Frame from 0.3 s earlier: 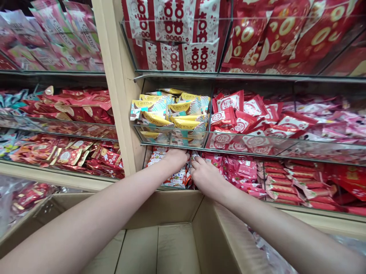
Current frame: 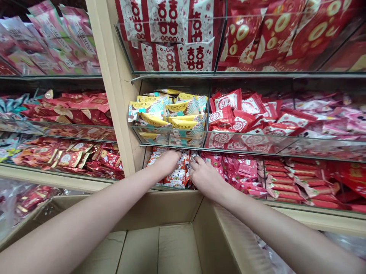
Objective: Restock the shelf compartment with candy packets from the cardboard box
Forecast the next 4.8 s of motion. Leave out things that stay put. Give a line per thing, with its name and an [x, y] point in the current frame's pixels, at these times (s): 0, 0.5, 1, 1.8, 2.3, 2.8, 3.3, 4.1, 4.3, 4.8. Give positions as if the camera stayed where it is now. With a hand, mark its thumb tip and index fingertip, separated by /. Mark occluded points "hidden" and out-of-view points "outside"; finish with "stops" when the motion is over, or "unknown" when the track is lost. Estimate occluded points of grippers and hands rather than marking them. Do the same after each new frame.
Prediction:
orange and white candy packet: hidden hidden hidden hidden hidden outside [148, 219] [143, 218] [148, 217] [154, 236]
orange and white candy packet: hidden hidden hidden hidden hidden hidden [128, 266] [98, 272] [102, 271] outside
left hand: [182, 163]/[182, 158] [182, 161]/[182, 156] [177, 161]/[178, 155] [148, 183]/[151, 186] unknown
right hand: [192, 173]/[192, 174] [185, 166]/[188, 168] [190, 163]/[187, 162] [190, 166]/[187, 165] [156, 224]/[156, 225] [151, 250]/[156, 246] [149, 228]/[150, 211] [148, 226]/[160, 223] [172, 181]/[174, 185] [179, 164]/[181, 165]

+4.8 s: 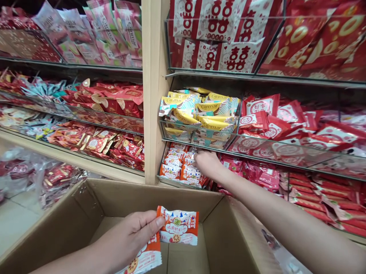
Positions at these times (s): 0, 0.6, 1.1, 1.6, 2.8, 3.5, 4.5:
orange and white candy packet: [178, 226] [180, 233] [181, 237] [174, 219] hidden hidden hidden
orange and white candy packet: [143, 257] [147, 260] [148, 262] [139, 257] [141, 255] [156, 224] [165, 221]
left hand: [169, 219]/[174, 239] [170, 223]/[170, 246] [170, 229]/[166, 253] [165, 216]/[168, 232] [155, 226]/[162, 234] [163, 210]/[162, 195] [169, 219]/[163, 216]
right hand: [197, 162]/[198, 163] [200, 160]/[198, 161] [197, 160]/[200, 161] [180, 192]/[180, 193] [195, 163]/[193, 161] [163, 215]/[165, 207] [177, 176]/[175, 180]

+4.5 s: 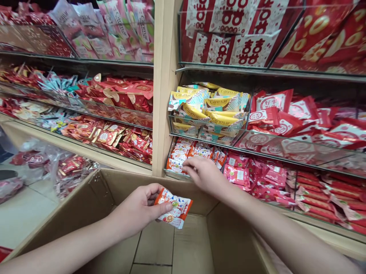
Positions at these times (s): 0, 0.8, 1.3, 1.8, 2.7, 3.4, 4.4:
orange and white candy packet: [173, 208] [167, 177] [179, 171] [178, 171] [177, 171] [175, 183] [174, 183]
left hand: [178, 206]/[171, 203] [167, 173]/[165, 179] [186, 160]/[185, 160] unknown
right hand: [184, 168]/[182, 172] [180, 154]/[181, 151] [186, 146]/[183, 147] [186, 150]/[183, 149] [184, 188]/[185, 188] [187, 152]/[193, 155] [199, 155]/[199, 151]

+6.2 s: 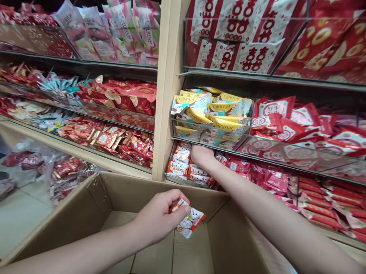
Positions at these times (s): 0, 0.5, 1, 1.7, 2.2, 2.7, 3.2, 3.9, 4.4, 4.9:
orange and white candy packet: [188, 218] [187, 218] [186, 219] [179, 190] [184, 201] [181, 214] [183, 213] [184, 214] [186, 218] [183, 211]
left hand: [192, 208]/[189, 211] [190, 212]/[190, 216] [188, 213]/[189, 217] [184, 181]/[181, 185] [184, 188]/[184, 190] [182, 218]/[186, 214] [184, 214]/[189, 211] [192, 206]/[186, 208] [191, 209]/[186, 208] [188, 202]/[184, 195]
right hand: [193, 150]/[192, 152] [193, 147]/[189, 144] [190, 144]/[188, 142] [187, 188]/[185, 176] [191, 196]/[195, 198] [192, 213]/[192, 215] [195, 217]/[194, 218] [194, 206]/[192, 201] [206, 159]/[203, 161] [207, 158]/[203, 159]

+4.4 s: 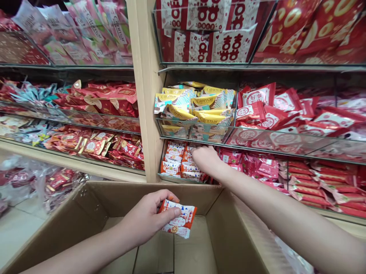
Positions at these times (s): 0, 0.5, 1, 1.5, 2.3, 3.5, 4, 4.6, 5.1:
orange and white candy packet: [178, 218] [175, 211] [174, 201] [180, 158] hidden hidden hidden hidden hidden
orange and white candy packet: hidden hidden hidden hidden hidden hidden hidden [164, 234] [166, 202]
left hand: [182, 209]/[179, 207] [178, 202]/[176, 195] [177, 191]/[175, 183] [171, 188]/[168, 181] [183, 234]/[185, 235] [175, 266]/[182, 262] unknown
right hand: [197, 156]/[195, 158] [198, 154]/[194, 155] [185, 214]/[177, 196] [184, 168]/[186, 164] [183, 148]/[182, 150] [166, 157]/[177, 145] [156, 231]/[159, 228] [162, 221]/[159, 213] [168, 199]/[166, 191]

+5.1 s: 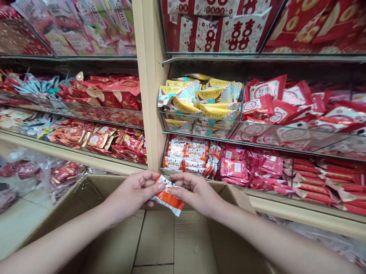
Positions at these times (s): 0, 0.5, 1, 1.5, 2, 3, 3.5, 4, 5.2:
orange and white candy packet: [169, 195] [167, 196] [166, 190] [166, 191] [166, 192] [165, 186] [176, 172] hidden hidden
left hand: [168, 183]/[166, 184] [168, 181]/[169, 171] [170, 181]/[167, 174] [171, 184]/[167, 177] [171, 186]/[167, 179] [168, 177]/[164, 175] [172, 180]/[164, 170] [179, 208]/[181, 192] [181, 216]/[184, 210]
right hand: [171, 192]/[169, 184] [182, 187]/[174, 177] [176, 189]/[173, 181] [200, 146]/[197, 147] [199, 143]/[196, 142] [169, 147]/[169, 145] [189, 176]/[185, 176] [202, 148]/[196, 144] [203, 147]/[199, 144]

